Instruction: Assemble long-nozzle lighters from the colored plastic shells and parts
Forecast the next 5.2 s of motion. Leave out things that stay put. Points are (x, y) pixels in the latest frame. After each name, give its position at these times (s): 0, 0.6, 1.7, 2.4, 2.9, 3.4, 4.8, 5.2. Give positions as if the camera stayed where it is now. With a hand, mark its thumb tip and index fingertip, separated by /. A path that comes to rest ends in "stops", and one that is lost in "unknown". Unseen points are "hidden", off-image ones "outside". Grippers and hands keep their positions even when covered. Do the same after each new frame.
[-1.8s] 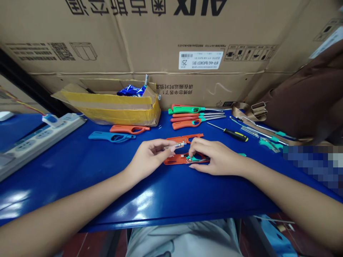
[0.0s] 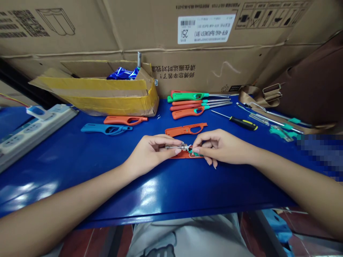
right hand: (190, 154)/(194, 154) (189, 154)/(194, 155) (192, 153)/(192, 156) (189, 151)/(192, 152) (189, 150)/(191, 153) (189, 151)/(191, 153) (190, 148)/(191, 152) (193, 147)/(192, 149)

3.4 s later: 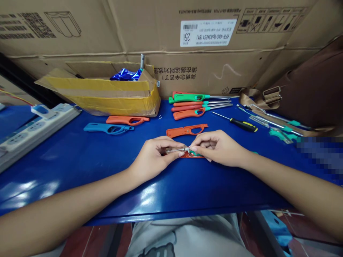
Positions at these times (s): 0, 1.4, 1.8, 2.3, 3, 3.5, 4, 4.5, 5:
right hand: (190, 151)/(192, 153) (191, 148)/(192, 152) (194, 147)/(193, 149) (193, 149)/(193, 153) (200, 146)/(193, 145) (199, 156)/(190, 150) (197, 156)/(188, 147) (196, 157)/(190, 150) (196, 157)/(190, 149)

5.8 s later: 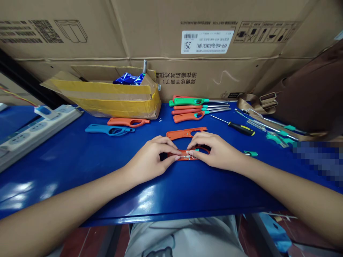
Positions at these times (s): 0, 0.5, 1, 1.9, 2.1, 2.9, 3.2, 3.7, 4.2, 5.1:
orange lighter shell half: (186, 133) (186, 133) (186, 133) (186, 133) (186, 133) (194, 126) (190, 140) (189, 148) (189, 150) (189, 150)
left hand: (179, 157)/(186, 155) (178, 157)/(180, 155) (180, 162)/(194, 156) (178, 160)/(194, 157) (180, 159)/(194, 154) (175, 143)/(183, 132) (178, 149)/(183, 135) (181, 156)/(183, 145) (179, 157)/(184, 147) (179, 158)/(183, 149)
right hand: (190, 151)/(188, 153) (201, 143)/(198, 143) (203, 153)/(197, 154) (204, 151)/(202, 149) (204, 139)/(199, 135) (206, 126)/(209, 127) (200, 136)/(201, 135) (199, 156)/(192, 141) (199, 157)/(192, 145) (199, 158)/(193, 146)

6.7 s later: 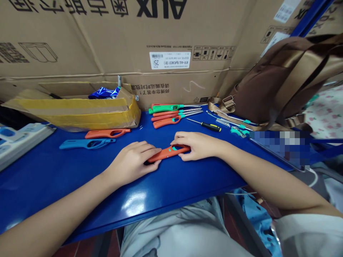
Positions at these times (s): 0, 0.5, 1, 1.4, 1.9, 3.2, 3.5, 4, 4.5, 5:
orange lighter body with metal nozzle: (169, 154) (169, 152) (168, 153) (165, 145) (163, 143) (164, 157) (165, 152) (164, 148) (164, 150) (154, 143)
orange lighter shell half: (168, 152) (168, 150) (167, 151) (166, 143) (163, 142) (164, 156) (165, 151) (163, 147) (163, 149) (154, 142)
left hand: (159, 160)/(162, 152) (159, 158)/(163, 150) (158, 158)/(162, 153) (152, 152)/(156, 146) (154, 144)/(154, 148) (162, 164)/(166, 157) (160, 161)/(162, 153) (157, 155)/(159, 152) (161, 158)/(163, 150) (152, 150)/(152, 145)
right hand: (182, 156)/(170, 147) (179, 152)/(173, 150) (176, 154)/(174, 154) (181, 148)/(187, 147) (178, 149)/(175, 139) (172, 161)/(168, 158) (179, 153)/(183, 152) (178, 151)/(185, 149) (179, 149)/(184, 149) (179, 142)/(178, 134)

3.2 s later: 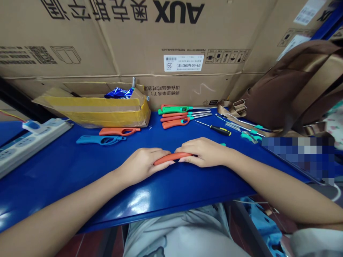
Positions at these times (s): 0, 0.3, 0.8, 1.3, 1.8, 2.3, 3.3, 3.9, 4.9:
orange lighter body with metal nozzle: (174, 157) (174, 152) (173, 148) (173, 151) (164, 142) (158, 139) (168, 149) (168, 149) (167, 153)
orange lighter shell half: (173, 156) (174, 152) (173, 148) (172, 150) (164, 142) (157, 139) (167, 148) (167, 149) (166, 153)
green nozzle collar: hidden hidden hidden hidden hidden (199, 128) (184, 145) (183, 146) (184, 150)
left hand: (172, 164)/(175, 158) (169, 161)/(171, 153) (166, 155)/(168, 152) (170, 158)/(172, 150) (162, 150)/(161, 145) (158, 145)/(157, 139) (166, 154)/(166, 150) (169, 153)/(164, 157) (169, 158)/(160, 165)
right hand: (181, 162)/(176, 158) (188, 155)/(192, 154) (186, 153)/(194, 151) (187, 151)/(192, 151) (188, 144)/(187, 135) (199, 130)/(200, 129) (184, 148)/(185, 146) (183, 149)/(182, 146) (184, 152)/(186, 151)

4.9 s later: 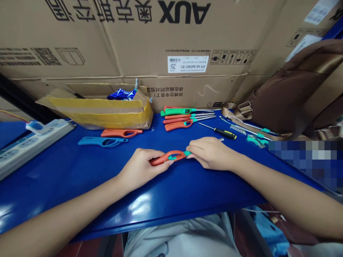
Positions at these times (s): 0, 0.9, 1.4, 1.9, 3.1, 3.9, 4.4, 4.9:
orange lighter body with metal nozzle: (169, 157) (175, 149) (177, 150) (182, 153) (176, 155) (176, 156) (179, 155) (189, 161)
orange lighter shell half: (169, 156) (174, 148) (177, 149) (181, 153) (176, 155) (175, 155) (178, 155) (188, 160)
black and yellow screwdriver: (222, 132) (222, 132) (222, 132) hidden (173, 132) (171, 133) (179, 126) (190, 122)
green nozzle collar: (188, 153) hidden hidden (200, 148) hidden hidden (197, 150) (206, 153)
left hand: (172, 162)/(163, 169) (167, 156)/(170, 149) (168, 155)/(172, 145) (167, 160)/(174, 147) (165, 163)/(169, 155) (166, 163)/(169, 155) (167, 164)/(170, 155) (178, 174)/(179, 160)
right hand: (188, 156)/(189, 155) (193, 150)/(186, 144) (192, 151)/(190, 150) (204, 129)/(204, 130) (170, 132)/(172, 134) (169, 135)/(171, 136) (174, 126)/(175, 127) (191, 112)/(196, 115)

